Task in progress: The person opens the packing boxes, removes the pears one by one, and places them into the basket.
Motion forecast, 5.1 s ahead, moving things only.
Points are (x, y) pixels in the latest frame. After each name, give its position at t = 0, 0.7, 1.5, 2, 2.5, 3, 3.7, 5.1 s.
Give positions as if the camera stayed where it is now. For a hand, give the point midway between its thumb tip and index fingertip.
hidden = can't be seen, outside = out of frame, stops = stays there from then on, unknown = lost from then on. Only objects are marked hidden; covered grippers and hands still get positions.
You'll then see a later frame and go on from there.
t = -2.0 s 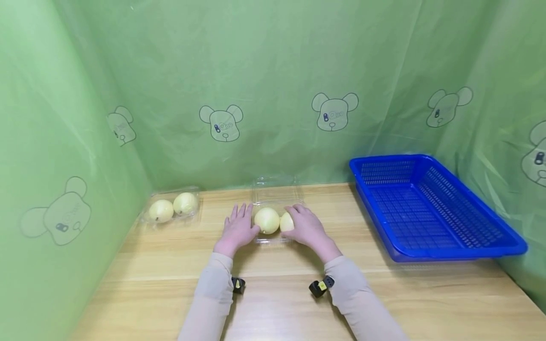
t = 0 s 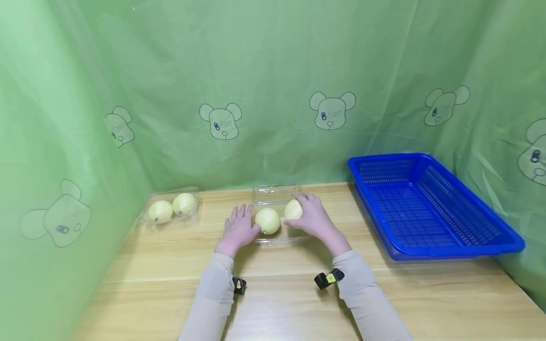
pale yellow pear: (294, 211) (305, 202) (327, 186) (347, 175) (366, 166) (383, 164) (390, 175) (402, 197)
right hand: (301, 206) (312, 199) (334, 182) (354, 171) (372, 162) (389, 160) (396, 168) (407, 190)

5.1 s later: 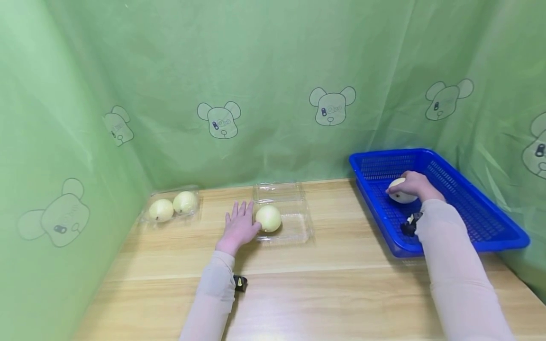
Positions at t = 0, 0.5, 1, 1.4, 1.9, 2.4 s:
right hand: (408, 183) (406, 184) (402, 184) (401, 180) (403, 172) (402, 163)

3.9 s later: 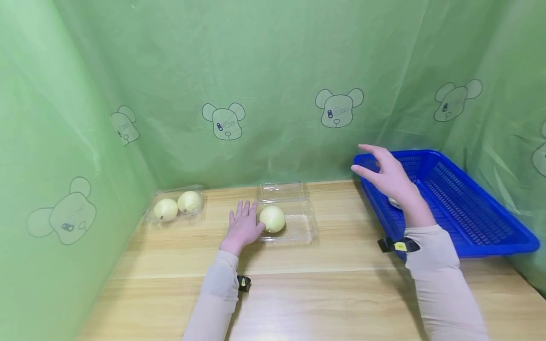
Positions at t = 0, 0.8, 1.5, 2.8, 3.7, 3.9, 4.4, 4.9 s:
pale yellow pear: (272, 219) (272, 219) (272, 219) (273, 220) (277, 220) (277, 219) (279, 216) (285, 209)

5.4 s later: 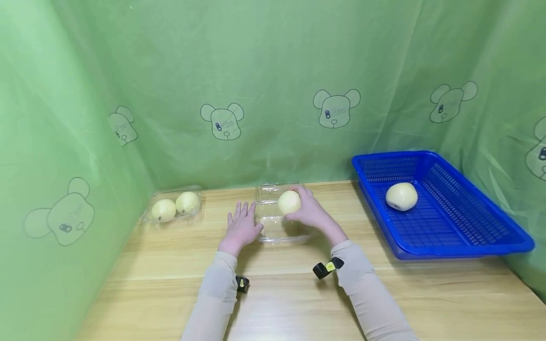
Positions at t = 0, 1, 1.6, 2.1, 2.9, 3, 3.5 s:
pale yellow pear: (290, 203) (308, 192) (320, 187) (330, 182) (351, 167) (354, 166) (376, 155)
right hand: (301, 202) (319, 191) (331, 185) (343, 180) (362, 166) (366, 164) (385, 154)

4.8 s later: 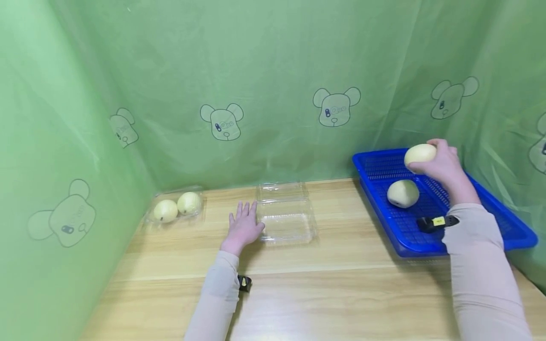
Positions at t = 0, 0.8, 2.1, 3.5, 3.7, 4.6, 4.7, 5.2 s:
pale yellow pear: (421, 157) (430, 172) (424, 192) stops
right hand: (430, 153) (441, 167) (429, 188) (437, 178) (442, 173) (453, 150) (455, 148) (456, 130)

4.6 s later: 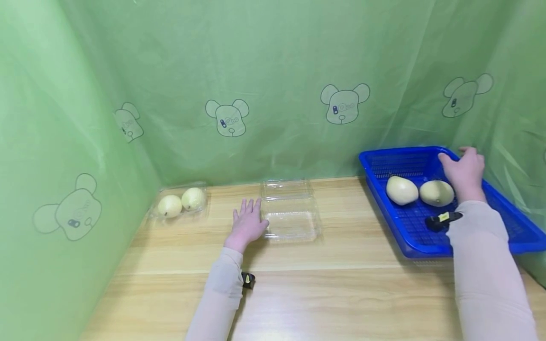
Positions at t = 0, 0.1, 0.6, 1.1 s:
right hand: (464, 150) (466, 148) (469, 130) unknown

